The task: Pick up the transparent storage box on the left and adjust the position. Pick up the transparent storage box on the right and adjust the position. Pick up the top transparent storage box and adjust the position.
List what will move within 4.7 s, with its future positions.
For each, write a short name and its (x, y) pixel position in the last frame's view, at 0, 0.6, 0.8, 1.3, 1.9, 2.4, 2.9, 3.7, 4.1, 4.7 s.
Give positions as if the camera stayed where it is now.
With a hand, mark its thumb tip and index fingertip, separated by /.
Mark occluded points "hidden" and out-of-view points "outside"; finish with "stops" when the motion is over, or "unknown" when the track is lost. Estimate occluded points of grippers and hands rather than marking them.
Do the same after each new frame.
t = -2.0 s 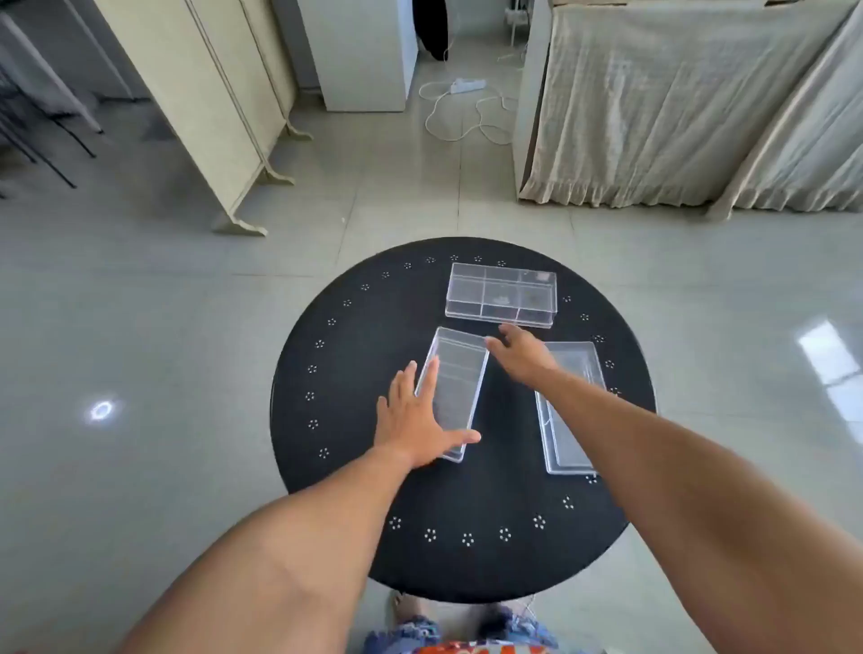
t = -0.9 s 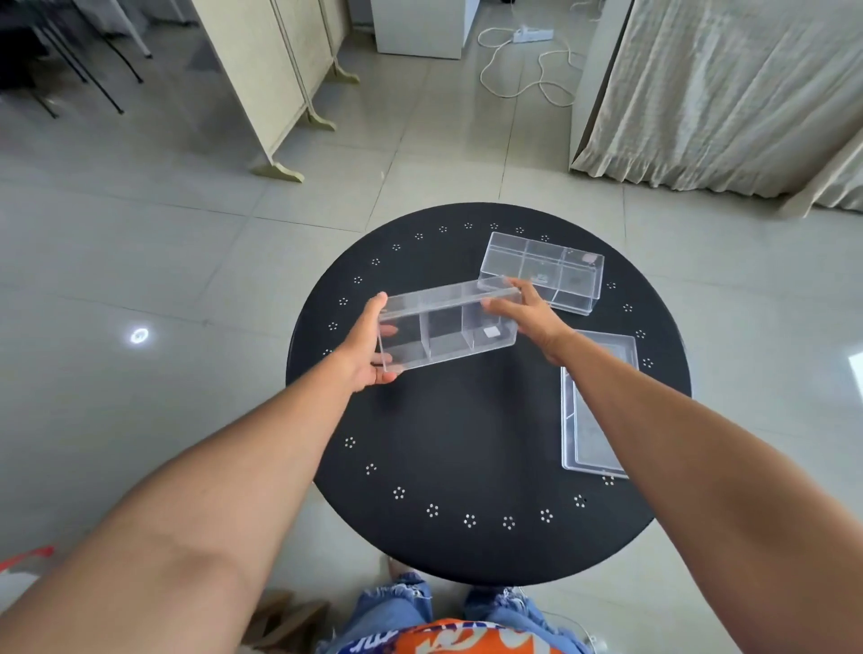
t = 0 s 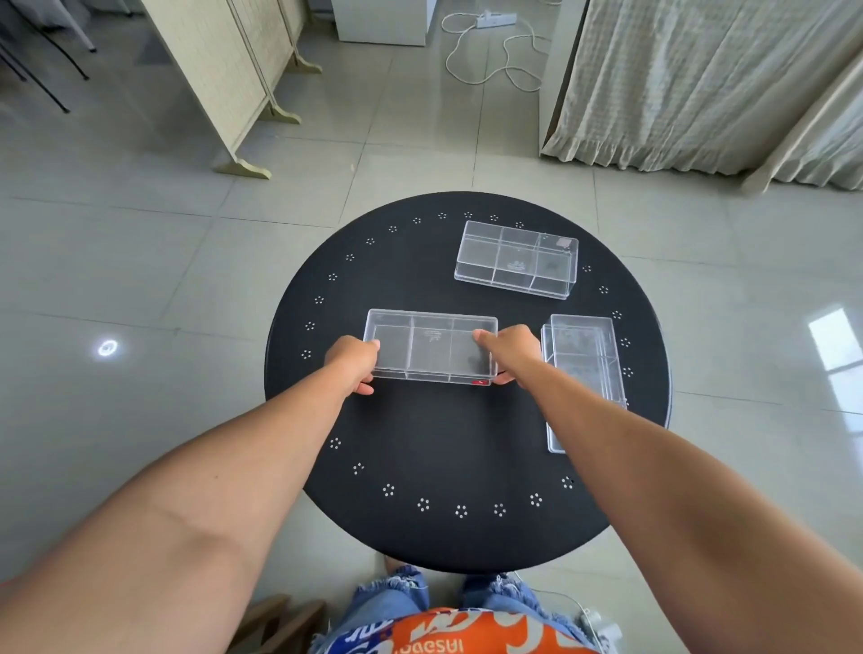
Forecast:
clear three-compartment storage box: (584, 382) (584, 382) (584, 382) (602, 381) (607, 349) (586, 363) (581, 366) stops
left hand: (374, 343)/(368, 357) (506, 306)/(515, 290) (571, 326)/(564, 295) (584, 320)/(579, 317) (579, 304)/(564, 303) (538, 346)/(533, 346) (553, 326)/(525, 311) (484, 235)/(449, 241) (479, 234)/(458, 244) (476, 254)/(469, 221)
right hand: (475, 334)/(486, 356) (559, 373)/(587, 349) (556, 420)/(630, 386) (575, 436)/(631, 408) (714, 351)/(655, 381) (658, 382)/(646, 389) (663, 381)/(659, 386) (571, 250)/(587, 260) (566, 262)/(560, 263) (601, 210)/(563, 235)

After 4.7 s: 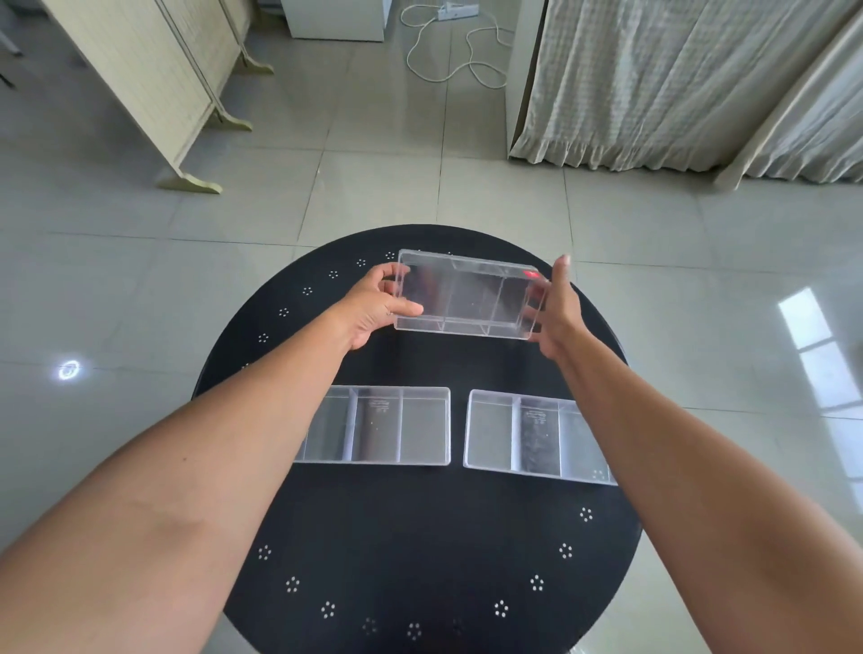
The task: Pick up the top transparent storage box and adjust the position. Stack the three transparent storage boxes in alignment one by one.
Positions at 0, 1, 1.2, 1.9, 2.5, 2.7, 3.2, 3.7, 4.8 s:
clear three-compartment storage box: (378, 425) (378, 425) (378, 425) (378, 425) (370, 431) (369, 433) (319, 466) (276, 507) (273, 510)
clear three-compartment storage box: (468, 295) (452, 316) (455, 320) stops
left hand: (421, 316)/(412, 274) (396, 327)/(387, 302) (395, 341)/(390, 306) (333, 350)/(342, 327) (313, 426)/(296, 398) (307, 434)/(309, 404) (256, 473)/(254, 440) (211, 520)/(212, 485) (329, 424)/(328, 394)
right hand: (561, 258)/(523, 280) (522, 332)/(513, 300) (525, 347)/(521, 306) (503, 347)/(496, 322) (449, 417)/(462, 378) (445, 430)/(456, 385) (395, 455)/(399, 400) (340, 486)/(358, 439) (467, 398)/(476, 378)

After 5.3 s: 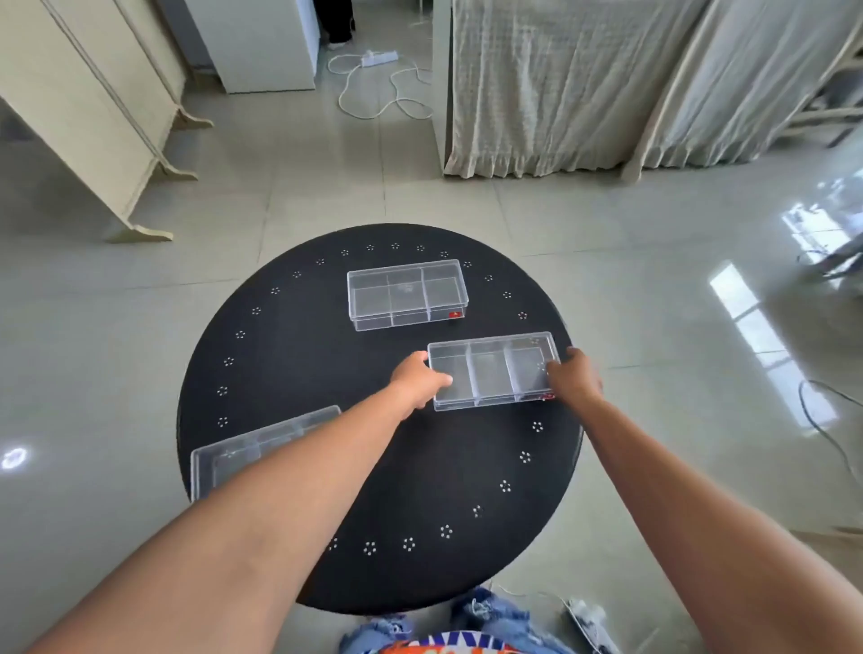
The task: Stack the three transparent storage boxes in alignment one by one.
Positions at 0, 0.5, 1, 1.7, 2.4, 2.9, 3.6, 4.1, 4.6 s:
clear three-compartment storage box: (492, 371) (441, 361) (350, 365) (273, 386) stops
left hand: (448, 380)/(440, 364) (385, 374)/(384, 352) (288, 383)/(282, 359) (204, 420)/(200, 398) (197, 421)/(194, 394) (199, 420)/(196, 392) (200, 417)/(190, 389) (266, 324)/(268, 309) (352, 302)/(338, 289)
right hand: (552, 367)/(556, 361) (505, 368)/(489, 368) (408, 365)/(404, 346) (333, 383)/(329, 358) (325, 386)/(328, 358) (326, 386)/(329, 359) (326, 383)/(337, 354) (416, 294)/(429, 277) (443, 294)/(450, 280)

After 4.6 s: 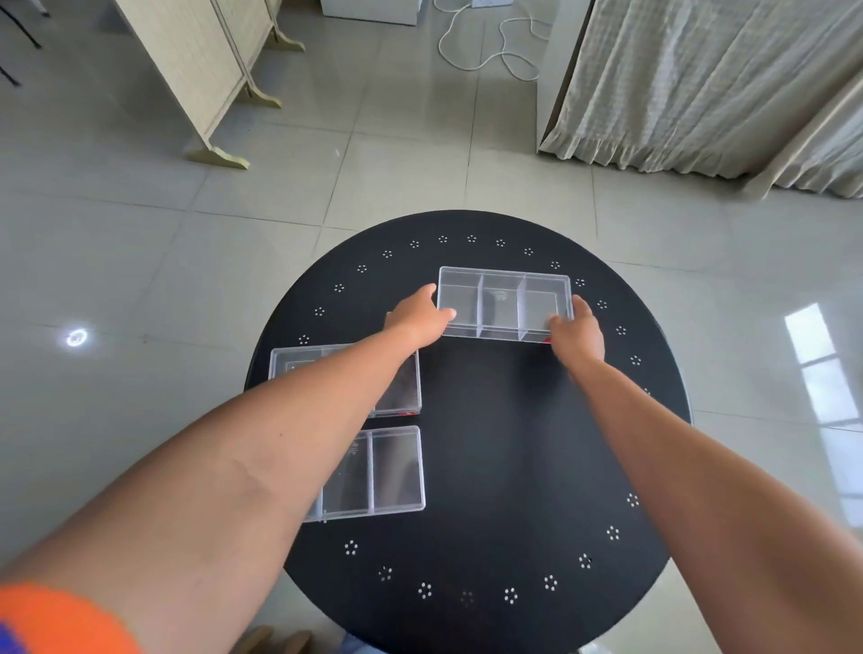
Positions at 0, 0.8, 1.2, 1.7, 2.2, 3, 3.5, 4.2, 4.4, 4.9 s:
clear three-compartment storage box: (348, 475) (348, 475) (348, 475) (348, 475) (348, 475) (348, 475) (348, 475) (343, 472) (342, 471) (343, 446)
clear three-compartment storage box: (503, 305) (358, 295) (353, 300) stops
left hand: (450, 309)/(433, 287) (303, 309)/(288, 285) (294, 315)/(281, 290) (289, 313)/(273, 290) (290, 377)/(277, 358) (292, 362)/(286, 352) (292, 360)/(284, 348) (294, 457)/(272, 431) (293, 462)/(276, 445) (295, 437)/(280, 428)
right hand: (554, 321)/(562, 303) (412, 306)/(414, 283) (403, 311)/(415, 285) (398, 308)/(421, 284) (401, 358)/(409, 354) (404, 343)/(409, 347) (405, 342)/(409, 349) (384, 454)/(409, 437) (386, 462)/(406, 453) (388, 431)/(404, 433)

